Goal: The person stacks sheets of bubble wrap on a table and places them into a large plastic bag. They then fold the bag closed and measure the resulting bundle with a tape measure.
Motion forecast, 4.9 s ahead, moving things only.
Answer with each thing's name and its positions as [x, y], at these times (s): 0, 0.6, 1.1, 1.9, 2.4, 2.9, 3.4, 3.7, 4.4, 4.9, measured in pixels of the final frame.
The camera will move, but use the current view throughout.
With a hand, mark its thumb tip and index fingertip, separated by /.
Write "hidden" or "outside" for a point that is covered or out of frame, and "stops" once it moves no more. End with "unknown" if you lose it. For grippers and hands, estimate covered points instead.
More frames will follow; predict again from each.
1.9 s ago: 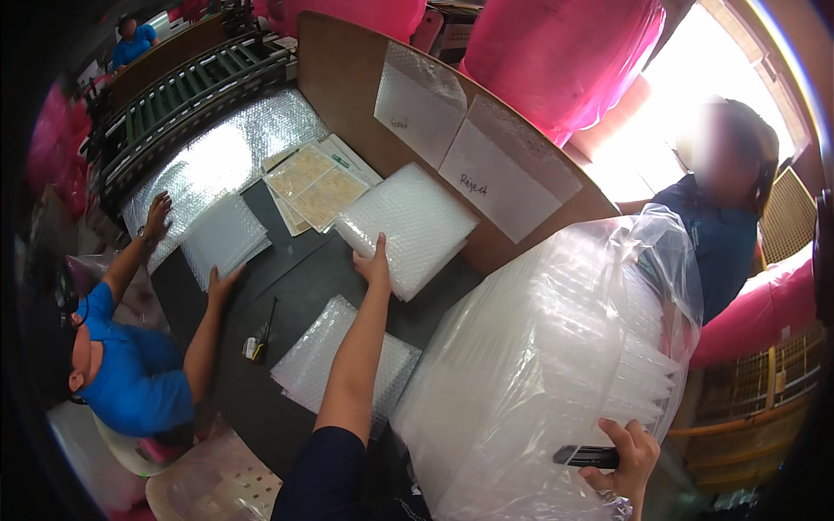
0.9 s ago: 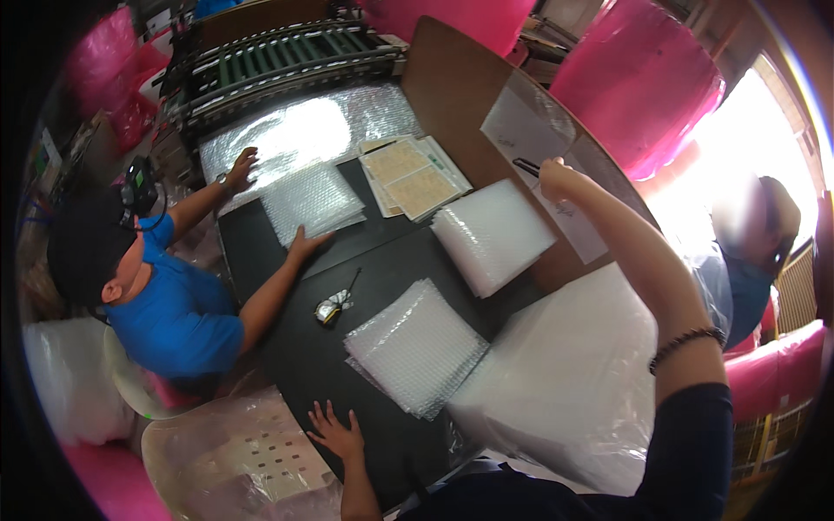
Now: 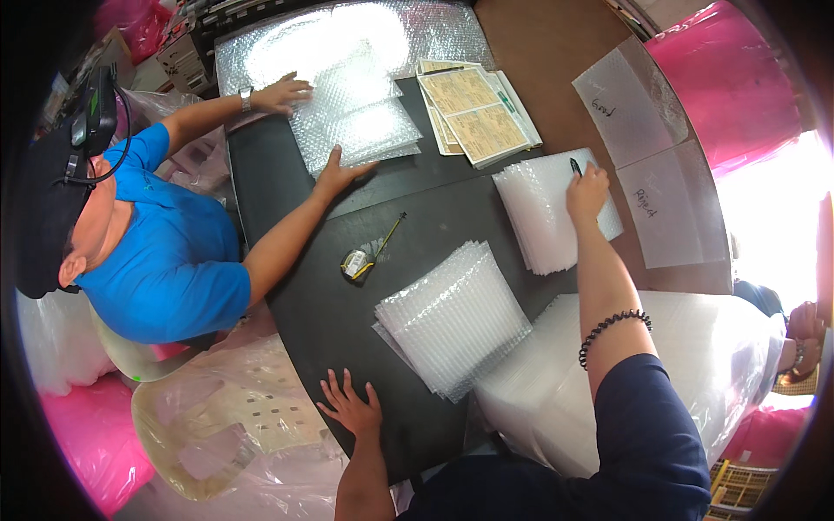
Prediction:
black and yellow utility knife: [576, 169] [585, 196] stops
loose stack of bubble wrap sheets: [451, 319] [414, 362] [401, 427] [408, 416] [396, 468] [386, 453] [377, 437] [402, 415] [381, 459] [364, 439]
left hand: [366, 385]/[345, 371] [335, 397]/[310, 379] [370, 426]/[337, 414] [253, 517]/outside [294, 503]/[279, 464] [321, 471]/[300, 457] [312, 470]/[274, 460] [277, 508]/[237, 503] [286, 501]/[260, 490] [309, 479]/[270, 468]
right hand: [577, 174]/[588, 166] [403, 297]/[435, 282] [422, 416]/[435, 395] [366, 454]/[384, 410] [408, 454]/[393, 439] [459, 406]/[472, 396] [384, 430]/[399, 406] [358, 440]/[401, 394] [406, 479]/[385, 459] [443, 392]/[458, 364]

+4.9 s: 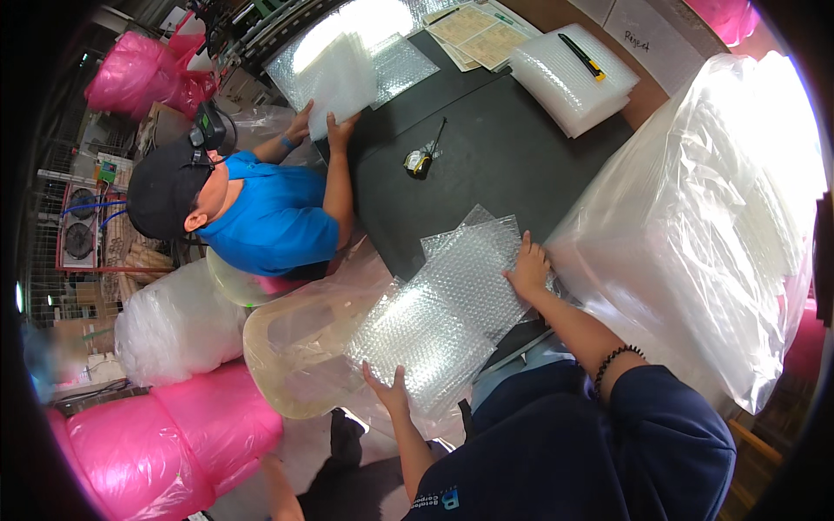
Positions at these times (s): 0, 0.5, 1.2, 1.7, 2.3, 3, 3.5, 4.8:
loose stack of bubble wrap sheets: [443, 310] [445, 302] [433, 341] [448, 329] [446, 311] [445, 317] [446, 312] [455, 306]
single bubble wrap sheet: hidden hidden hidden hidden hidden [490, 200] [488, 176] [491, 174]
left hand: [401, 369]/[366, 362] [399, 362]/[389, 353] [410, 372]/[398, 359] [427, 359]/[403, 351] [416, 336]/[409, 322] [414, 331]/[414, 320] [428, 336]/[402, 318] [401, 330]/[399, 323]
right hand: [515, 267]/[524, 239] [469, 273]/[491, 262] [486, 344]/[486, 329] [424, 360]/[428, 355] [482, 338]/[462, 326] [507, 271]/[494, 270] [475, 211]/[475, 182] [476, 348]/[475, 348]

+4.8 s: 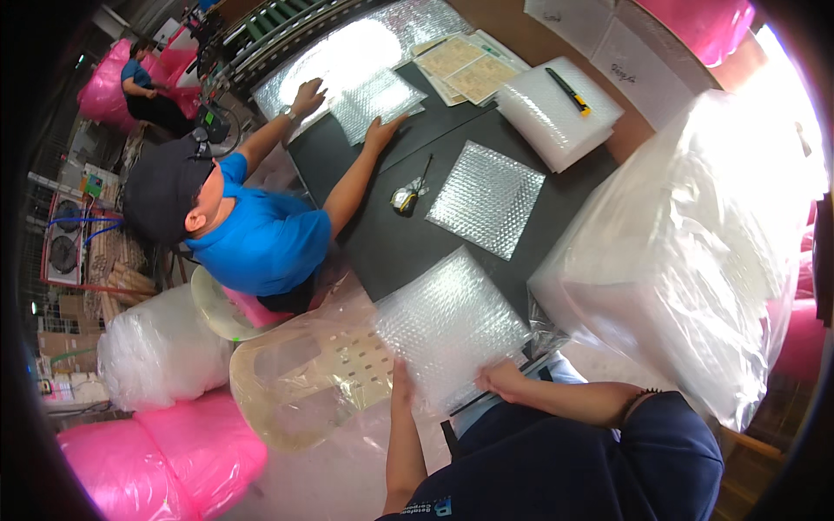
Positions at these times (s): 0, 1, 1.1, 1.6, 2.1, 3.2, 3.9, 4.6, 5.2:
large clear plastic bag of bubble wrap: [678, 260] [711, 275] [724, 289] [789, 335] [816, 283] [802, 252] [789, 227] [783, 234] [761, 201]
loose stack of bubble wrap sheets: [450, 328] [439, 318] [442, 319] [458, 311] [480, 308] [516, 316] [487, 332] [468, 324] [470, 324]
left hand: [396, 356]/[392, 350] [417, 341]/[391, 331] [426, 342]/[400, 334] [451, 336]/[426, 341] [483, 330]/[451, 344] [519, 343]/[500, 340] [484, 361]/[458, 358] [469, 357]/[437, 354] [465, 356]/[436, 355]

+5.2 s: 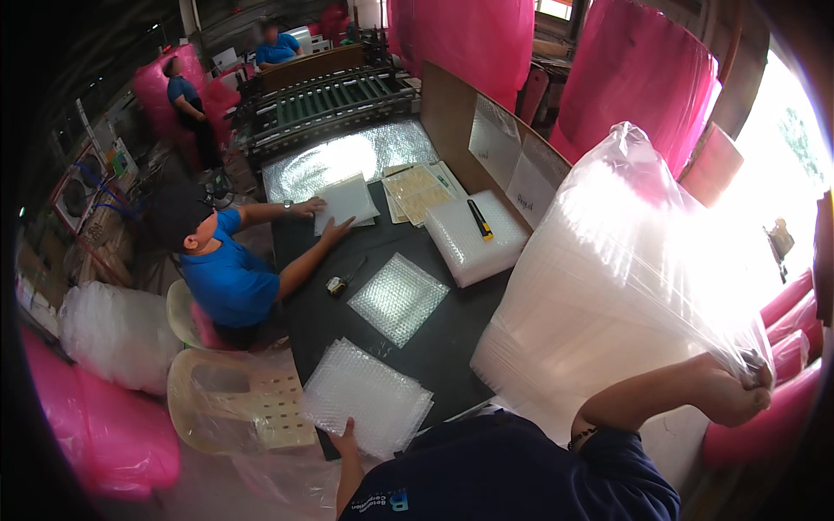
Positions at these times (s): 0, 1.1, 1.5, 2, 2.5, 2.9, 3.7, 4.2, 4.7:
black and yellow utility knife: [480, 220] [480, 220] [480, 220] [480, 220] [480, 220] [480, 220] [480, 220] [475, 210] [489, 129]
large clear plastic bag of bubble wrap: [612, 293] [587, 304] stops
loose stack of bubble wrap sheets: [365, 397] [404, 383] [406, 378] [414, 387] [414, 385] [415, 390] [417, 400] [372, 382] [433, 233]
left hand: [353, 420]/[332, 414] [399, 420]/[365, 406] [401, 419]/[372, 406] [365, 420]/[375, 410] [375, 422]/[380, 410] [402, 424]/[378, 408] [390, 425]/[380, 416] [364, 410]/[342, 398] [403, 256]/[395, 248]
right hand: [764, 395]/[765, 367] [442, 372]/[438, 343] [439, 407]/[413, 390] [430, 422]/[413, 409] [426, 422]/[394, 399] [423, 408]/[391, 390] [418, 329]/[404, 345] [479, 225]/[488, 217] [510, 142]/[512, 144]

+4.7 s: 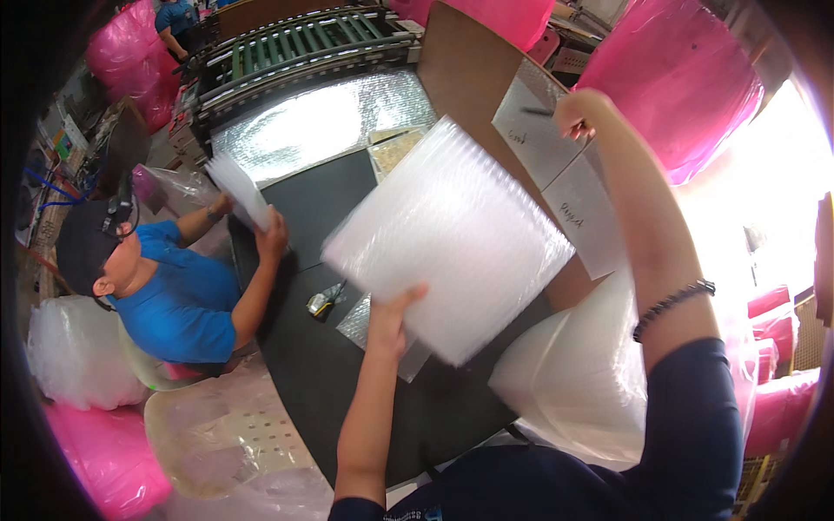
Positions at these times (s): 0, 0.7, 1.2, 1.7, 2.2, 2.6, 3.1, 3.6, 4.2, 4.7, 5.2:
black and yellow utility knife: [545, 113] [546, 166] [521, 195] [530, 205] stops
large clear plastic bag of bubble wrap: [599, 371] [599, 371] [599, 371] [599, 371] [619, 351] [611, 367] [420, 511] [343, 408] [354, 420] [351, 426] [356, 436]
loose stack of bubble wrap sheets: [450, 241] [509, 224] stops
left hand: [424, 296]/[404, 271] [502, 231]/[448, 225] [498, 231]/[447, 221] [517, 230]/[475, 211] [654, 317]/[651, 301] [687, 438]/[678, 427] unknown
right hand: [568, 134]/[569, 137] [549, 186]/[563, 188] [519, 214]/[534, 202] [612, 150]/[611, 122] [696, 379]/[708, 367] [720, 398]/[724, 388] [726, 439]/[756, 426] [506, 413]/[504, 402] [497, 464]/[490, 437] [487, 468]/[480, 452] [493, 449]/[492, 435]

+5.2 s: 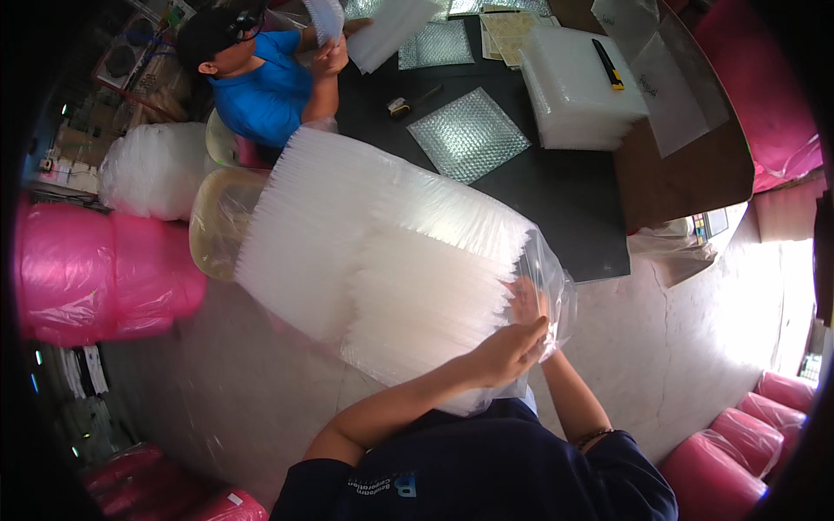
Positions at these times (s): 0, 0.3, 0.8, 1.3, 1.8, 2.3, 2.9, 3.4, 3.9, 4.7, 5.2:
large clear plastic bag of bubble wrap: [384, 267] [383, 273] [380, 285] [378, 282] [380, 278] [386, 274] [397, 271] [394, 279] stops
left hand: [540, 347]/[537, 337] [550, 340]/[542, 340] [554, 339]/[548, 338] [564, 337]/[556, 338] [573, 369]/[563, 349] [449, 275]/[425, 237] [426, 275]/[413, 252] [415, 276]/[408, 261] stops
right hand: [504, 298]/[509, 281] [501, 308]/[502, 294] [502, 315]/[500, 294] [491, 304]/[482, 287] [489, 292]/[471, 276] [488, 282]/[479, 281] [510, 290]/[501, 285] [508, 325]/[506, 303] [512, 328]/[508, 303] [491, 296]/[475, 279] [507, 320]/[507, 299]

